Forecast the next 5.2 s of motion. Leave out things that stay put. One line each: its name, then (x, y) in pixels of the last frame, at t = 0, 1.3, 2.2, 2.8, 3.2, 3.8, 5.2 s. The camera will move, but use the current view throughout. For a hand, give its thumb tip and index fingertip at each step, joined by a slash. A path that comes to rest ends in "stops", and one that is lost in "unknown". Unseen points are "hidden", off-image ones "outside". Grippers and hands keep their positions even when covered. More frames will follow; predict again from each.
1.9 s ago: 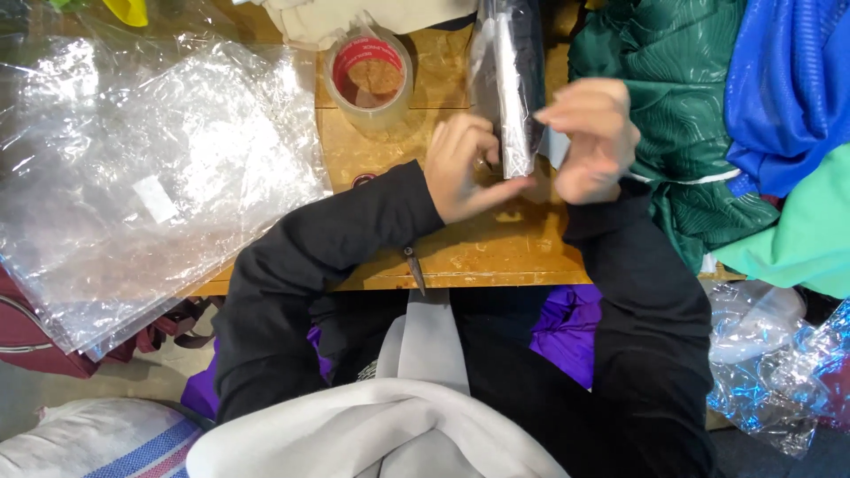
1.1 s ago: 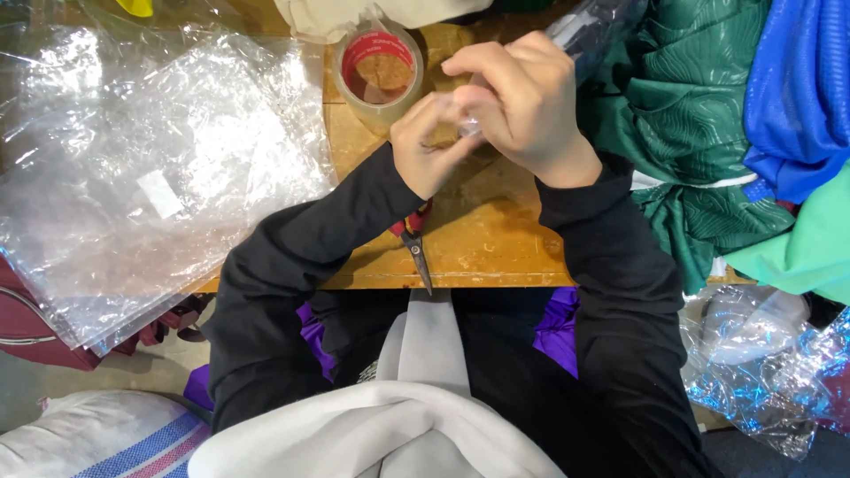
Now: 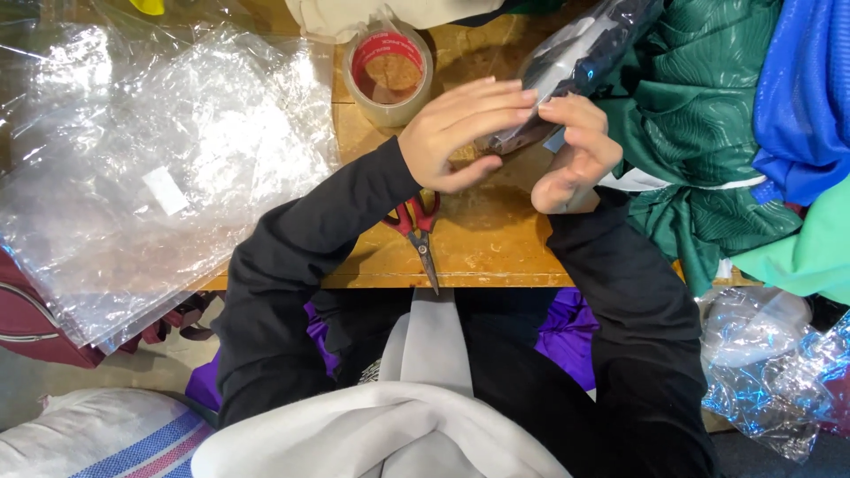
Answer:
clear plastic bag of black fabric with white ties: (574, 64) (523, 64) stops
left hand: (505, 154)/(525, 115) (530, 136)/(561, 137) (515, 144)/(559, 142) (529, 144)/(554, 135) (520, 149)/(510, 146) (522, 143)/(529, 147) (536, 136)/(557, 130)
right hand: (570, 180)/(570, 134) (587, 206)/(588, 166) (585, 208)/(584, 163) (582, 216)/(580, 170) (581, 221)/(579, 198) (577, 201)/(570, 150) (576, 214)/(577, 172)

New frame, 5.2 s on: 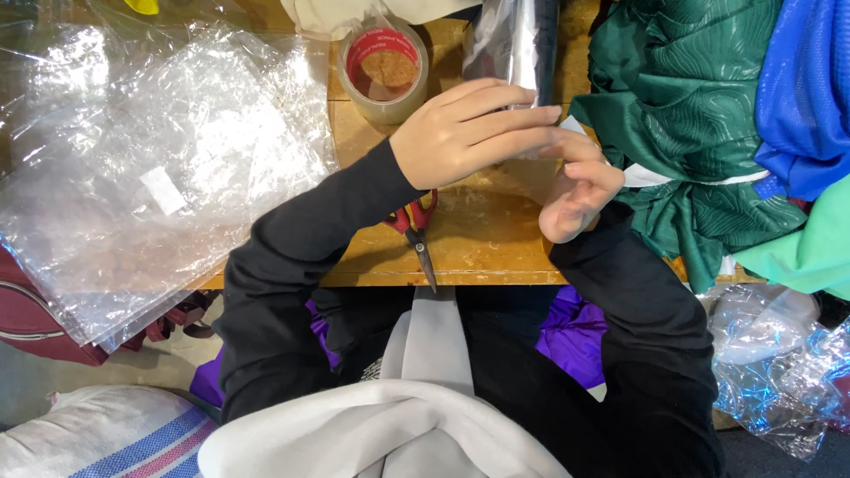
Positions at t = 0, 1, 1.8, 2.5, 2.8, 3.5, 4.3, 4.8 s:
clear plastic bag of black fabric with white ties: (513, 64) (513, 77) (512, 93) (508, 84) (506, 83) (505, 81) (506, 85) (508, 115)
left hand: (531, 135)/(551, 128) (515, 159)/(486, 80) (452, 126)/(471, 119) (477, 162)/(459, 164) (502, 202)/(470, 180) (472, 169)/(474, 169) (483, 176)/(471, 180) (433, 162)/(431, 162)
right hand: (572, 213)/(573, 170) (628, 164)/(615, 121) (547, 158)/(534, 144) (524, 228)/(509, 197) (528, 221)/(510, 181) (522, 204)/(501, 155) (522, 119)/(490, 109) (517, 37)/(525, 15)

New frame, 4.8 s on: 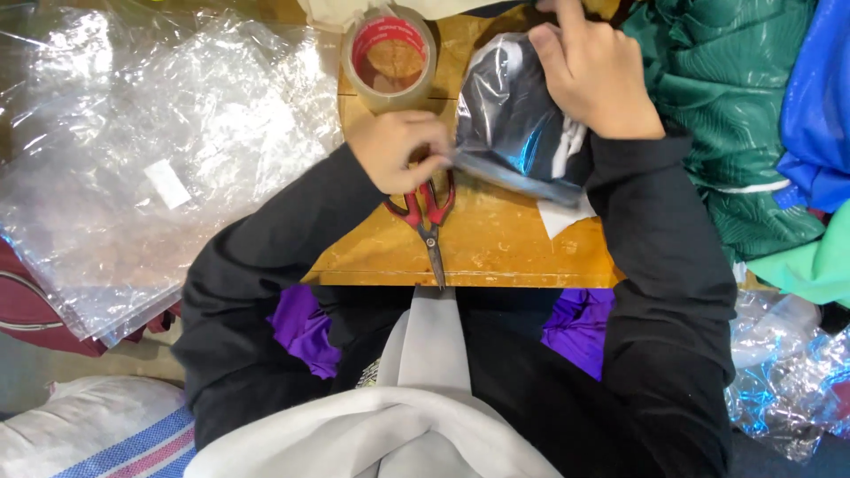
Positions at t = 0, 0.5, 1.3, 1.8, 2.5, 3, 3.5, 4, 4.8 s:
clear plastic bag of black fabric with white ties: (526, 113) (538, 127) (536, 117) (536, 115) (535, 118) (535, 118) (540, 129) (531, 138) (509, 203)
left hand: (446, 158)/(444, 159) (440, 154)/(437, 155) (435, 159)/(432, 161) (436, 157)/(435, 159) (440, 141)/(447, 142) (444, 142)/(434, 143) (453, 167)/(458, 137) (470, 175)/(469, 143) (482, 176)/(469, 124)
right hand: (540, 33)/(548, 9) (436, 111)/(431, 94) (437, 137)/(423, 106) (444, 126)/(420, 107) (458, 147)/(430, 80) (451, 154)/(421, 104) (448, 106)/(440, 86) (464, 85)/(471, 62) (542, 91)/(539, 81)

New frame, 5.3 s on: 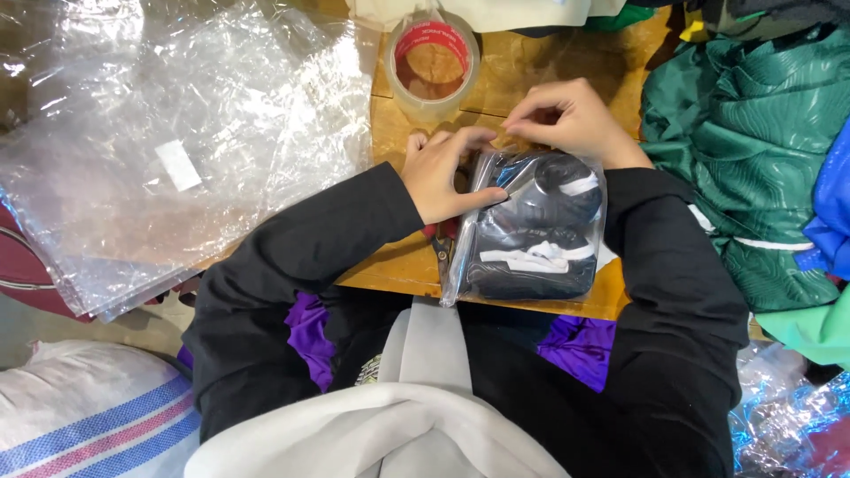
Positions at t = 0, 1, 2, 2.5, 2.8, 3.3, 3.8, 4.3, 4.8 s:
clear plastic bag of black fabric with white ties: (534, 226) (534, 226) (530, 231) (531, 228) (537, 225) (555, 174) (561, 147) (584, 117) (590, 112)
left hand: (507, 197)/(496, 142) (508, 192)/(510, 155) (508, 195)/(507, 159) (503, 186)/(498, 133) (500, 182)/(502, 143) (488, 169)/(491, 124) (479, 206)/(491, 188) (485, 192)/(470, 147) (482, 163)/(472, 166)
right hand: (509, 126)/(509, 127) (528, 151)/(513, 139) (590, 148)/(539, 168) (543, 215)/(533, 138) (550, 196)/(529, 152) (572, 130)/(575, 63) (522, 219)/(526, 186) (507, 172)/(527, 149) (505, 159)/(521, 146)

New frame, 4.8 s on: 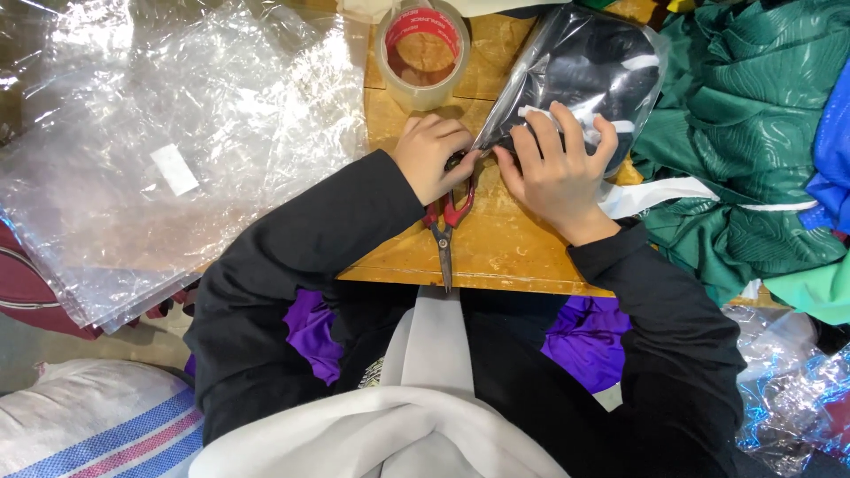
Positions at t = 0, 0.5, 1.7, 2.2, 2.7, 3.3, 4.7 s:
clear plastic bag of black fabric with white ties: (582, 90) (579, 75) (579, 71) (579, 70) (581, 71) (584, 65) (578, 70)
left hand: (478, 150)/(468, 154) (487, 144)/(478, 150) (509, 138)/(484, 129) (513, 138)/(496, 107) (507, 133)/(501, 116) (500, 135)/(496, 99) (509, 143)/(510, 98)
right hand: (500, 144)/(516, 130) (503, 124)/(515, 122) (530, 152)/(516, 117) (517, 132)/(517, 116) (514, 130)/(522, 119) (500, 87)/(497, 78) (532, 144)/(531, 146)

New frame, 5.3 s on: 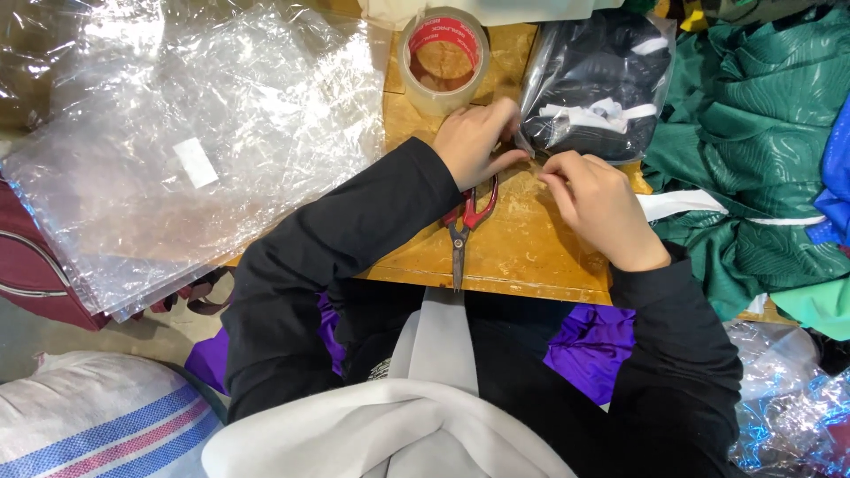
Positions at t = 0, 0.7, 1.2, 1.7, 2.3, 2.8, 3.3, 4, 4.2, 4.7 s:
clear plastic bag of black fabric with white ties: (595, 86) (601, 86) (601, 88) (604, 87) (605, 88) (610, 90) (609, 87) (605, 85) (606, 85) (586, 103)
left hand: (526, 154)/(511, 128) (530, 146)/(516, 134) (531, 146)/(515, 137) (530, 146)/(515, 137) (536, 161)/(520, 121) (543, 167)/(561, 128) (544, 153)/(562, 120) (548, 142)/(542, 134) (545, 132)/(547, 113) (547, 155)/(533, 74)
right hand: (544, 175)/(545, 171) (541, 170)/(540, 166) (535, 168)/(550, 159) (538, 162)/(561, 150) (546, 175)/(568, 142) (565, 175)/(581, 152) (568, 152)/(612, 132) (562, 155)/(586, 111) (589, 158)/(623, 94) (632, 132)/(650, 94)

